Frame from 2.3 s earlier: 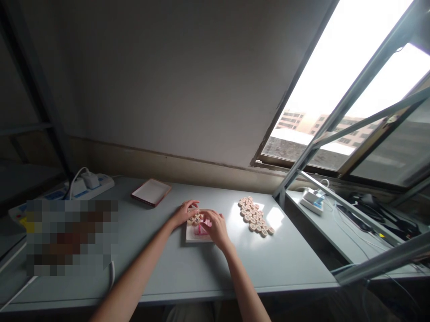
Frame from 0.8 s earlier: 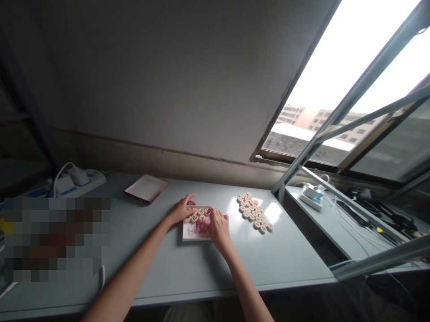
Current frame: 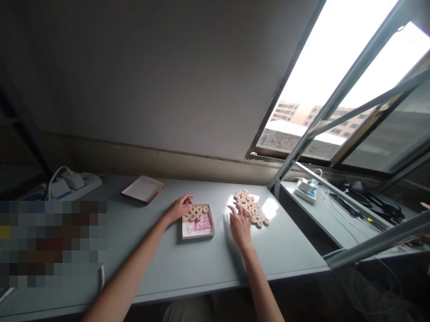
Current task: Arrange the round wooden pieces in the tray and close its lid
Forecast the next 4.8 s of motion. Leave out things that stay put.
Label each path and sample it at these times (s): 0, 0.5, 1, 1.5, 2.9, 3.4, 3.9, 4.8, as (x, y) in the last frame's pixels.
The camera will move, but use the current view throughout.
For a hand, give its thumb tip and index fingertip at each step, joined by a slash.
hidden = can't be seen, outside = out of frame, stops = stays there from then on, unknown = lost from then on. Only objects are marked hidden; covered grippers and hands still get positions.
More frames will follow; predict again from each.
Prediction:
round wooden chess piece: hidden (236, 217) (218, 215) (206, 215) (198, 213) stops
right hand: (233, 215)/(228, 208) (242, 220)/(238, 218) (219, 215)/(217, 211) (207, 216)/(205, 214) (204, 219)/(204, 215) (197, 215)/(197, 216) (207, 216)/(206, 207) (201, 225)/(202, 218)

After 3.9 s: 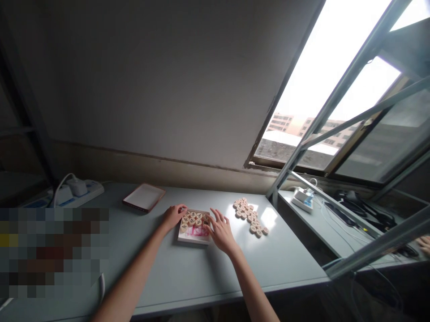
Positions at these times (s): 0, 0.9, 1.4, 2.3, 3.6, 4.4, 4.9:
round wooden chess piece: hidden (200, 228) (190, 228) stops
round wooden chess piece: hidden hidden hidden (223, 230) (197, 229) stops
round wooden chess piece: hidden hidden hidden hidden (248, 233) (205, 231) (205, 229)
right hand: (208, 224)/(207, 215) (202, 233)/(203, 226) (197, 230)/(198, 230) (228, 230)/(224, 225) (253, 241)/(248, 231) (210, 230)/(208, 229) (241, 233)/(238, 224)

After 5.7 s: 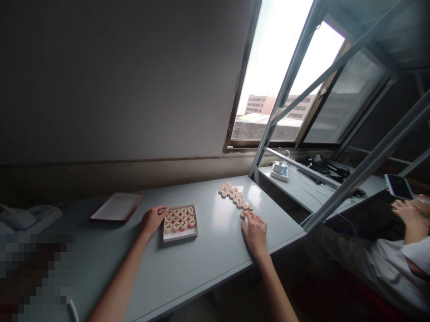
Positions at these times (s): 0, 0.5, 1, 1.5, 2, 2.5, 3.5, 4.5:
round wooden chess piece: (243, 216) (222, 225) (171, 232) (167, 234) stops
round wooden chess piece: hidden hidden hidden hidden (221, 201) (200, 227) (201, 226) (173, 233)
right hand: (245, 221)/(242, 214) (223, 225)/(221, 223) (171, 237)/(169, 227) (175, 233)/(176, 231) (222, 201)/(223, 198) (206, 223)/(205, 222) (201, 225)/(198, 222) (179, 233)/(180, 233)

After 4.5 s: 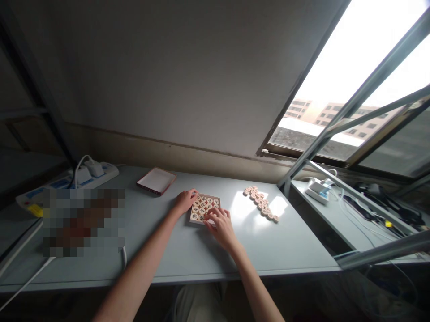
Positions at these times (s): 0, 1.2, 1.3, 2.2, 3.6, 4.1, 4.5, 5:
round wooden chess piece: hidden hidden hidden (260, 208) (215, 219) stops
right hand: (207, 219)/(206, 219) (212, 220)/(210, 214) (214, 219)/(213, 216) (260, 211)/(264, 203) (219, 231)/(216, 216) (220, 222)/(215, 219) (225, 226)/(220, 219) (223, 226)/(218, 220)

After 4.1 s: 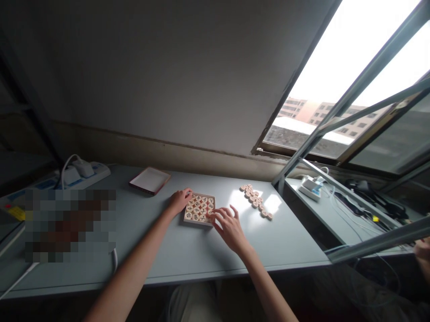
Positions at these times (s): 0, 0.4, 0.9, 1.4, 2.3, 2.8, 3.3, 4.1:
round wooden chess piece: (210, 218) (211, 219) (211, 219) (208, 219) (208, 219) (207, 218) (205, 219) (215, 207)
right hand: (214, 221)/(209, 217) (219, 224)/(215, 217) (217, 224)/(213, 219) (211, 218)/(209, 215) (210, 213)/(213, 217) (212, 211)/(213, 215) (212, 227)/(209, 214) (212, 208)/(211, 200)

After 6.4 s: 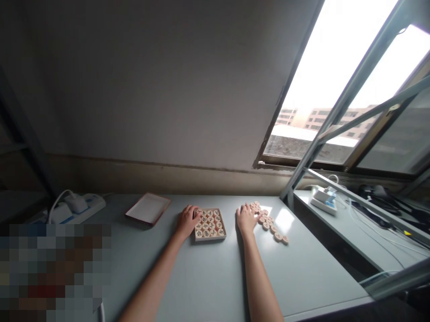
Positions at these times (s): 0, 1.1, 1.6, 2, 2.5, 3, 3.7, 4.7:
round wooden chess piece: (240, 211) (204, 211) stops
round wooden chess piece: hidden hidden hidden (238, 210) (229, 209) (212, 212) stops
round wooden chess piece: hidden hidden hidden hidden (235, 210) (239, 213) (239, 213) (217, 212)
left hand: (199, 212)/(199, 209) (196, 210)/(199, 209) (196, 210)/(199, 209) (195, 210)/(198, 207) (198, 218)/(194, 226) stops
right hand: (240, 209)/(241, 206) (208, 215)/(203, 208) (245, 210)/(248, 203) (239, 210)/(236, 208) (230, 207)/(230, 206) (214, 214)/(213, 207) (236, 211)/(236, 209) (243, 204)/(248, 196)

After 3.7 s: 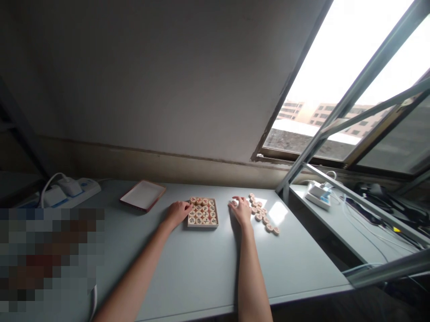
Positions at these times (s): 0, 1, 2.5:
round wooden chess piece: (233, 204) (212, 202) hidden
right hand: (230, 201)/(231, 199) (238, 195)/(244, 187) (206, 202)/(204, 197)

